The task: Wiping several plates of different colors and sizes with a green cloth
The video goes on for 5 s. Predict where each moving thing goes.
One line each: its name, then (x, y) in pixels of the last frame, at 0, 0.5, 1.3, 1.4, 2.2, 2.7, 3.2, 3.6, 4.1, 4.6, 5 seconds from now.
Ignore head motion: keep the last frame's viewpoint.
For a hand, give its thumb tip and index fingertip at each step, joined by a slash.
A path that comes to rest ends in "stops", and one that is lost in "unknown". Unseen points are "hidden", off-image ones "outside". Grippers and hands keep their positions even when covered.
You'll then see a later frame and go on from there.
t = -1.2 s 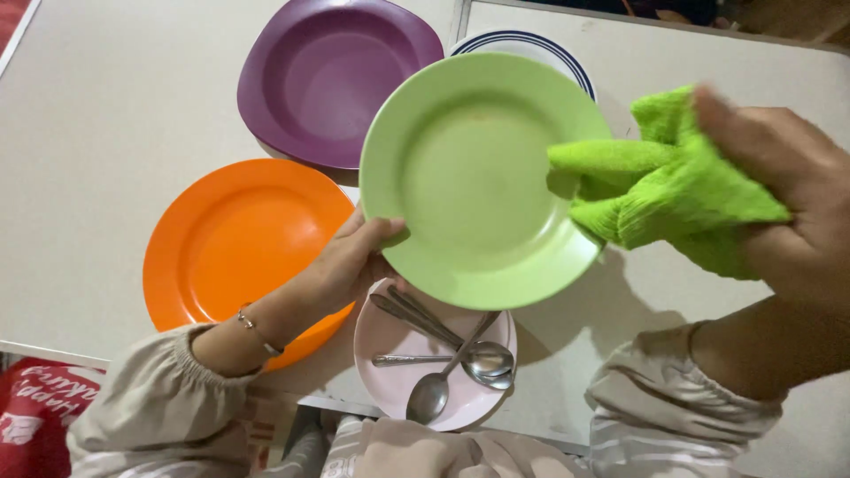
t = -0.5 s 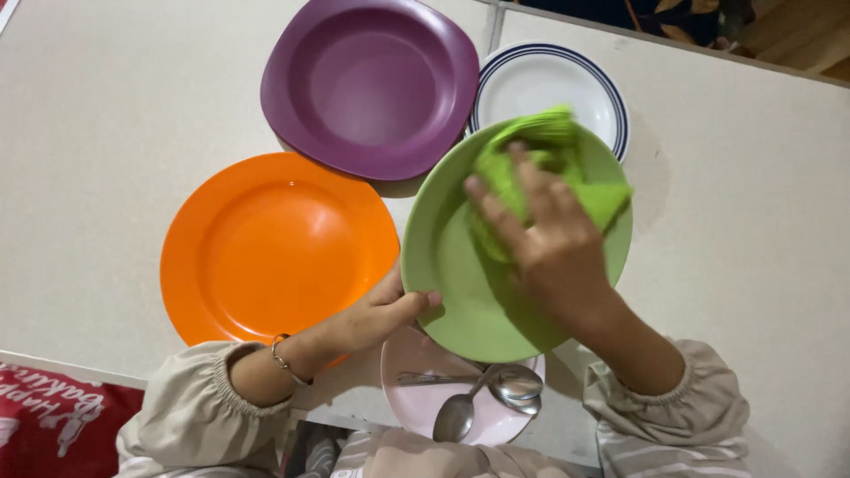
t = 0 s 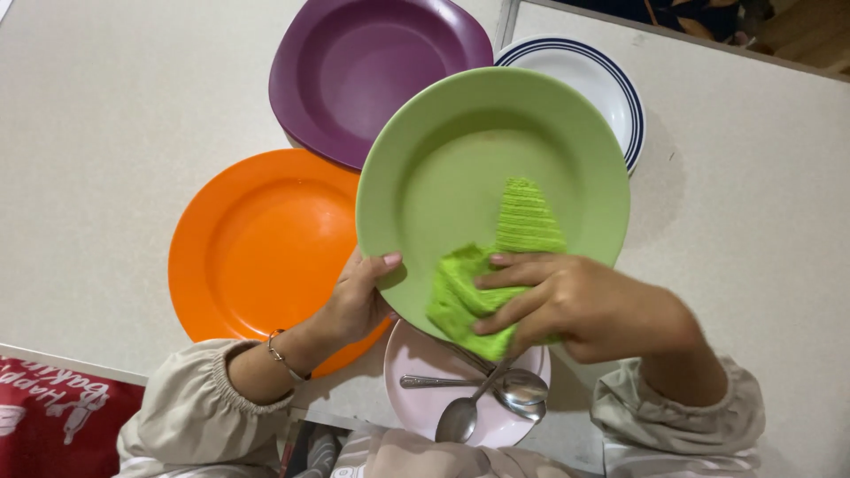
light green plate: (491, 206) (516, 257) (505, 218) (508, 227) (493, 204) (490, 198) (515, 250) (509, 255) (512, 257) (493, 216) (480, 208)
bright green cloth: (494, 272) (600, 141) (628, 171) (596, 171) (536, 198) (570, 157) (527, 197) (509, 198) (563, 155) (480, 305) (587, 200)
left hand: (397, 258)/(412, 232) (417, 295)/(429, 263) (412, 302)/(420, 298) (415, 306)/(421, 306) (401, 301)/(410, 282) (395, 298)/(406, 268) (403, 321)/(417, 301) (419, 322)/(425, 303) (409, 334)/(434, 306) (371, 270)/(393, 241) (385, 284)/(392, 262)
right hand: (544, 316)/(501, 360) (571, 220)/(511, 176) (588, 241)/(542, 200) (549, 245)/(506, 208) (517, 265)/(450, 257) (575, 176)/(535, 137) (489, 219)/(478, 183) (481, 223)/(454, 186) (565, 197)/(549, 129) (508, 334)/(430, 329) (612, 252)/(544, 181)

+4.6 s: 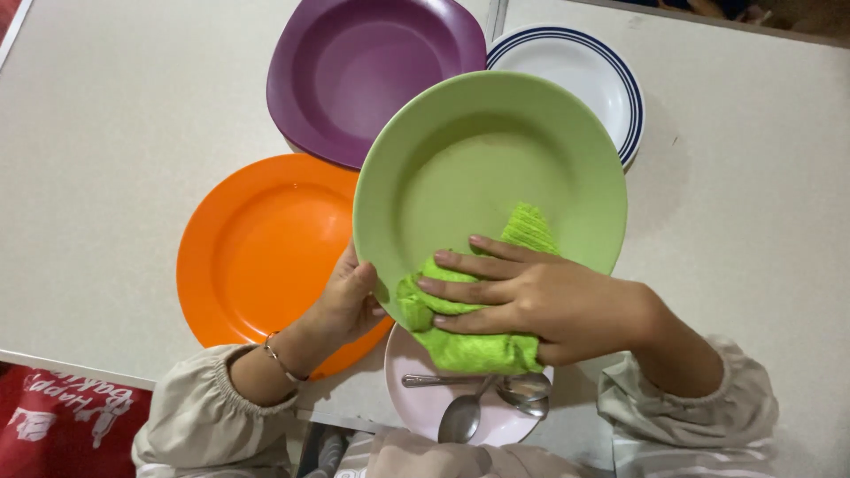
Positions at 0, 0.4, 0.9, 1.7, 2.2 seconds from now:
light green plate: (490, 208) (478, 201) (496, 218) (474, 208) (444, 168)
bright green cloth: (478, 299) (585, 188) (465, 274) (578, 185) (478, 285)
left hand: (369, 268)/(392, 239) (386, 281)/(392, 259) (400, 295)/(395, 264) (379, 296)/(380, 301) (374, 267)/(374, 238)
right hand: (508, 327)/(428, 324) (613, 240)/(540, 171) (486, 322)/(410, 284) (553, 257)/(532, 157) (501, 308)/(429, 282)

